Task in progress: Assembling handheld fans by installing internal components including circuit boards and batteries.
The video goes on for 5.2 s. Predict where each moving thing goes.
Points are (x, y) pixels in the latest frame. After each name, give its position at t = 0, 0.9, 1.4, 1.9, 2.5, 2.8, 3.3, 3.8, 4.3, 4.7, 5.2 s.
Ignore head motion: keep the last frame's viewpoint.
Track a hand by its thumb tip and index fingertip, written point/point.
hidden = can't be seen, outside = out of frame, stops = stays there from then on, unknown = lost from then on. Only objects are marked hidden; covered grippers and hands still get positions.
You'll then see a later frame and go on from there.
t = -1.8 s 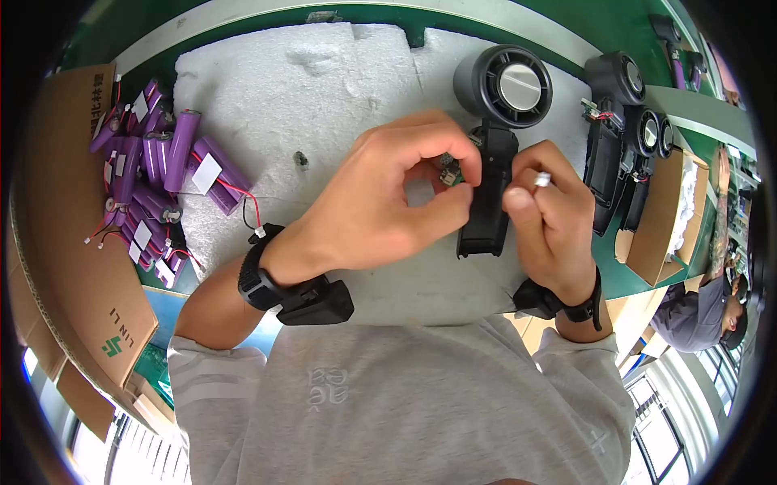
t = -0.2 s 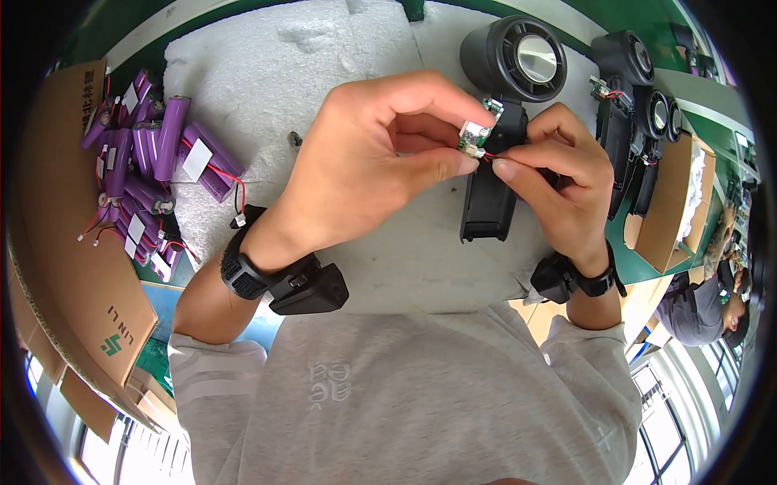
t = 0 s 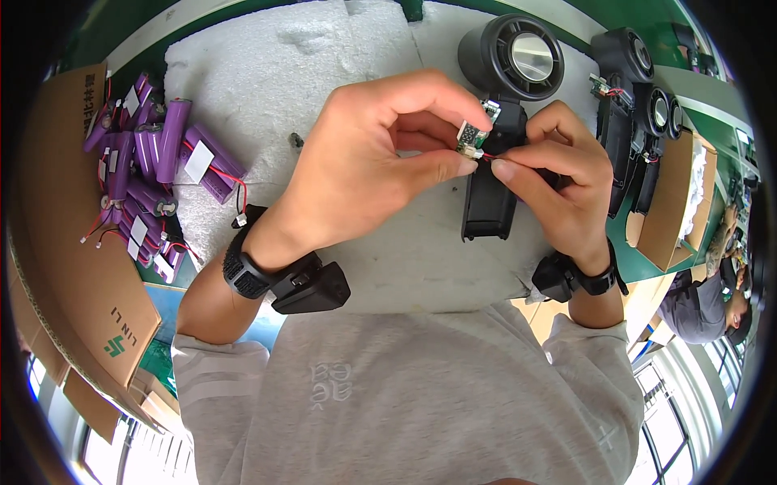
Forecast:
black handheld fan housing: (503, 114) (503, 114) (497, 118) (497, 119) (496, 122) (495, 125) (496, 122) (497, 123) (494, 121) (493, 123) (490, 130)
small green circuit board: (477, 131) (474, 148) (485, 137) (493, 135) (502, 144) (504, 149) (496, 137) (492, 147) (492, 138) (491, 142) (494, 164)
purple battery pack: (550, 178) (553, 186) (539, 194) (520, 201) (519, 204) (518, 205) (519, 204) (520, 201) (519, 196) (518, 201) (518, 219)
left hand: (462, 167)/(485, 124) (451, 177)/(481, 147) (455, 160)/(490, 120) (454, 149)/(498, 111) (455, 152)/(489, 134) (453, 156)/(484, 142) (459, 159)/(499, 114) (453, 160)/(500, 120) (445, 146)/(493, 117) (444, 140)/(486, 118) (444, 150)/(499, 142)
right hand: (498, 170)/(503, 159) (498, 179)/(504, 171) (491, 172)/(495, 158) (488, 157)/(509, 109) (489, 159)/(505, 117) (498, 161)/(504, 124) (493, 151)/(507, 124) (498, 158)/(508, 139) (493, 151)/(505, 128) (491, 154)/(505, 131) (489, 194)/(506, 156)

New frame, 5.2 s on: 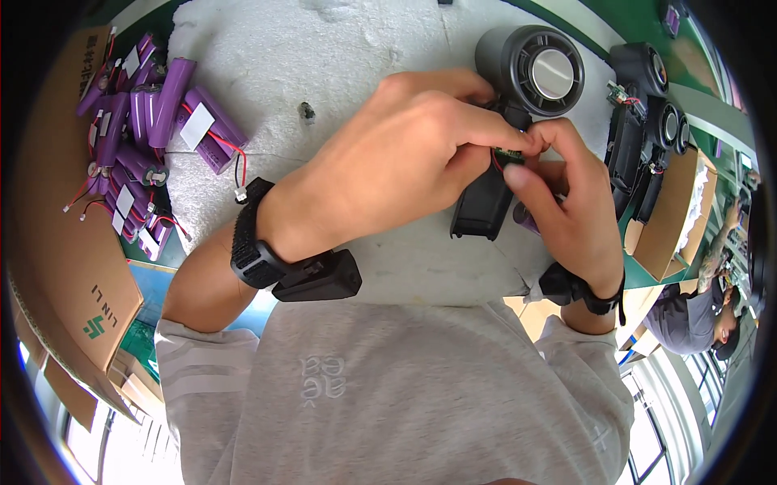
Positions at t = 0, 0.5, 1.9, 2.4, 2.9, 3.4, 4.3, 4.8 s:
black handheld fan housing: (509, 121) (494, 92) (492, 102) (491, 97) (493, 95) (482, 85) (487, 99) (472, 81)
small green circuit board: (509, 156) (490, 116) (489, 114) (489, 112) (490, 112) (486, 112) (500, 128) (483, 108)
purple battery pack: (529, 213) (541, 156) (532, 158) (539, 164) (532, 163) (517, 213) (535, 232) (528, 216)
white adhesive backing paper: hidden hidden (544, 153) (573, 167) hidden hidden hidden hidden
left hand: (460, 136)/(518, 134) (451, 125)/(507, 107) (464, 124)/(506, 102) (466, 122)/(503, 100) (461, 127)/(502, 105) (441, 128)/(492, 98) (448, 143)/(500, 113) (445, 121)/(487, 87)
right hand: (499, 187)/(521, 150) (540, 176)/(553, 148) (545, 173)/(551, 169) (606, 181)/(615, 171) (533, 189)/(538, 150) (517, 227)/(501, 141) (537, 288)/(519, 176) (527, 291)/(502, 142)

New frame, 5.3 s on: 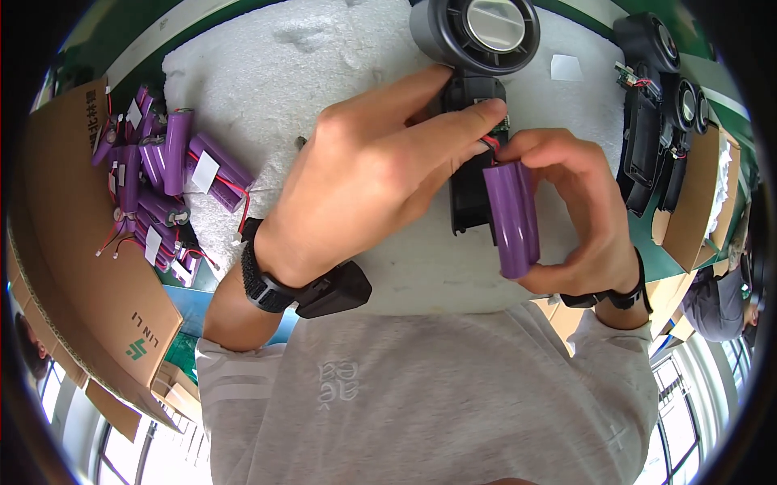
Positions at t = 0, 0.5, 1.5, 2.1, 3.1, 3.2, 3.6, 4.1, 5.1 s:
black handheld fan housing: (475, 97) (487, 105) (513, 118) (522, 121) (538, 121) (539, 121) (532, 106) (516, 90) hidden
purple battery pack: (512, 218) (487, 204) (505, 202) (512, 203) (522, 210) (522, 211) (519, 195) (508, 158) hidden
left hand: (456, 145)/(491, 106) (442, 147)/(492, 112) (460, 161)/(492, 117) (461, 199)/(499, 117) (466, 194)/(503, 116) (463, 196)/(501, 118) (466, 188)/(509, 121) (474, 173)/(510, 111) (308, 210)/(287, 178)
right hand: (513, 277)/(504, 164) (483, 241)/(487, 169) (483, 235)/(518, 215) (493, 232)/(529, 210) (481, 230)/(525, 207) (484, 234)/(531, 213) (479, 227)/(513, 184) (478, 208)/(487, 138) outside

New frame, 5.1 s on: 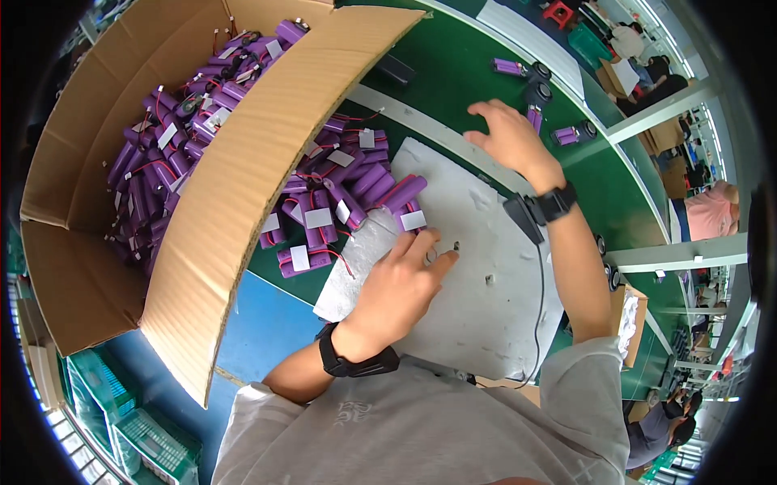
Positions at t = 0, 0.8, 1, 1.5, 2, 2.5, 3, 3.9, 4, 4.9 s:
black handheld fan housing: (391, 68) (502, 167) (512, 225) (529, 269) (540, 266) (535, 261) stops
small green circuit board: hidden (478, 165) (487, 224) (492, 244) (495, 265) (504, 270) stops
purple battery pack: (410, 221) (438, 250) (451, 258) (545, 283) (535, 286) (534, 290) (535, 295) (547, 278) (558, 282) (547, 298)
white adhesive backing paper: (413, 221) (443, 244) (457, 253) hidden hidden hidden hidden hidden hidden hidden
left hand: (432, 282)/(448, 257) (413, 271)/(420, 267) (421, 283)/(427, 277) (533, 285)/(542, 263) (494, 285)/(504, 261) (499, 285)/(517, 268) (491, 269)/(517, 269) (504, 282)/(517, 275) (498, 281)/(512, 276) (513, 285)/(515, 278)
right hand: (469, 137)/(474, 110) (507, 192)/(501, 193) (514, 261)/(512, 253) (523, 278)/(534, 267) (513, 271)/(527, 272) (508, 281)/(520, 277) (512, 289)/(520, 283) (525, 272)/(542, 262) (531, 275)/(546, 268) (520, 290)/(524, 283)

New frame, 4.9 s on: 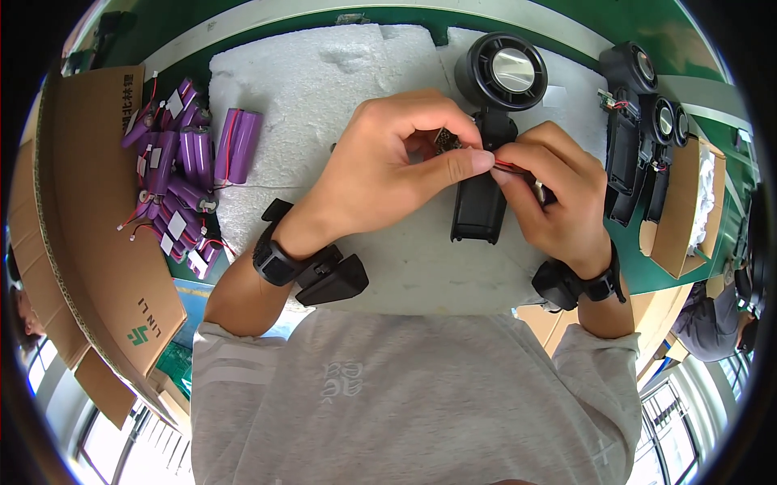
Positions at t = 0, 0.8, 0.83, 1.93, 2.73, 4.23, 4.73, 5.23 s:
small green circuit board: (448, 141) (462, 137) (463, 137) (476, 135) (497, 146) stops
purple battery pack: (543, 190) (549, 187) (548, 187) (543, 194) (539, 173) (546, 171) stops
left hand: (474, 169)/(475, 154) (461, 174)/(486, 125) (459, 174)/(485, 125) (458, 169)/(480, 130) (451, 159)/(484, 134) (463, 171)/(495, 128) (467, 165)/(489, 126) (465, 162)/(488, 131)
right hand: (500, 167)/(501, 156) (495, 170)/(492, 157) (496, 169)/(493, 156) (499, 170)/(499, 165) (491, 159)/(509, 127) (506, 157)/(508, 136) stops

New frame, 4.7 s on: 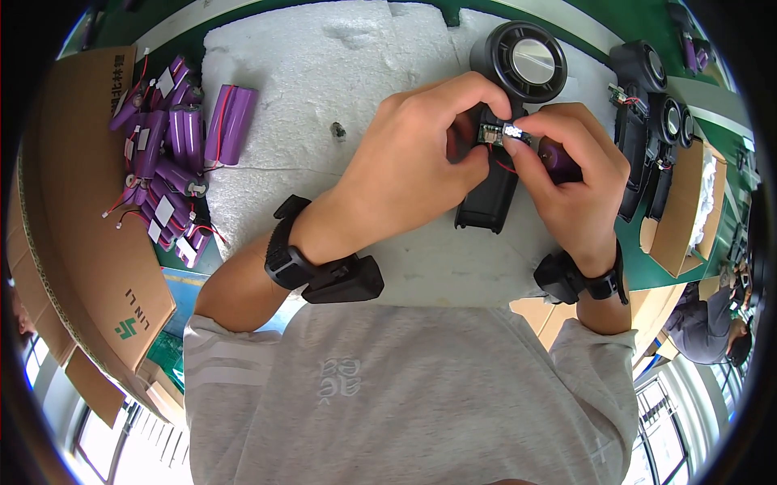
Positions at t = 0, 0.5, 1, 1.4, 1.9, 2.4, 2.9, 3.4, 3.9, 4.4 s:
black handheld fan housing: (504, 118) (502, 120) (504, 122) (473, 84) (471, 84) (471, 85) (473, 80) (474, 89) (476, 89) (474, 80)
small green circuit board: (503, 133) (507, 135) (507, 152) (473, 99) (470, 98) (470, 100) (473, 96) (472, 107) (476, 102) (476, 96)
purple battery pack: (559, 160) (558, 166) (556, 172) (551, 152) (535, 136) stops
white adhesive backing paper: hidden hidden hidden (551, 172) (546, 134) (544, 135) (547, 133) (544, 135) (573, 130) hidden
left hand: (475, 152)/(501, 113) (474, 148)/(499, 118) (472, 137)/(508, 131) (445, 109)/(482, 93) (440, 117)/(479, 88) (444, 116)/(482, 88) (445, 113)/(484, 84) (447, 123)/(483, 96) (454, 116)/(486, 91) (458, 109)/(486, 82)
right hand: (514, 143)/(520, 122) (513, 143)/(518, 125) (508, 187)/(516, 145) (532, 171)/(527, 108) (550, 149)/(554, 137) (548, 156)/(556, 142) (551, 155)/(555, 148) (552, 152)/(558, 148) (595, 120)/(599, 113) (518, 147)/(510, 97)

